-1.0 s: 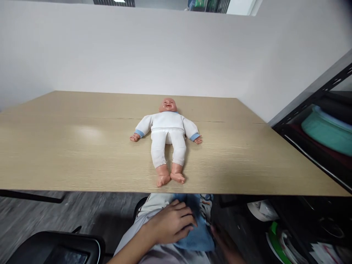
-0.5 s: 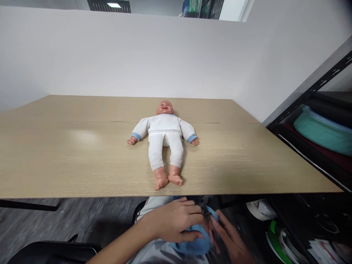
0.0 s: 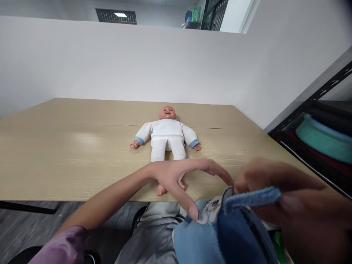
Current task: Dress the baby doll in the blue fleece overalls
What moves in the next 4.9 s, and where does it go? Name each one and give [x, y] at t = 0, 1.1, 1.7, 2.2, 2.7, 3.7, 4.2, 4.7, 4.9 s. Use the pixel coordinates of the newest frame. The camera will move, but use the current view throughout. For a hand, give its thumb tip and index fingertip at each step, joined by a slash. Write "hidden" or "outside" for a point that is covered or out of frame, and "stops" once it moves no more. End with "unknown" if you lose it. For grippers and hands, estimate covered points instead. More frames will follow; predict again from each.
blue fleece overalls: [223, 231] [177, 144] [172, 154] [174, 161] [173, 176] [170, 171] [169, 170] [165, 158] [167, 155]
left hand: [196, 227]/[231, 187] [167, 129]/[164, 130] [161, 140]/[163, 143] [160, 144]/[167, 150] [163, 173]/[166, 169] [156, 168]/[157, 161] [154, 170]/[152, 160] [150, 150]/[154, 146] [151, 149]/[156, 143]

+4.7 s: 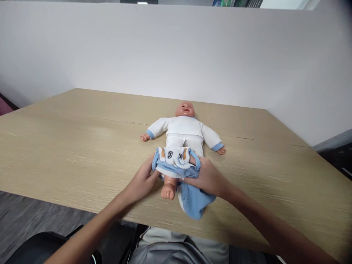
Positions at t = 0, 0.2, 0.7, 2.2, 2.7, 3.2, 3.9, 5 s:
blue fleece overalls: [183, 176] [185, 173] [195, 180] [203, 177] [205, 176] [203, 177] [202, 190] [201, 188]
left hand: [165, 163]/[169, 156] [167, 164]/[172, 154] [188, 158]/[187, 143] [204, 171]/[209, 169] [204, 175]/[206, 174] [206, 178]/[206, 174] [195, 198]/[198, 179] [193, 188]/[201, 169]
right hand: [180, 178]/[175, 161] [190, 171]/[191, 162] [210, 167]/[202, 162] unknown

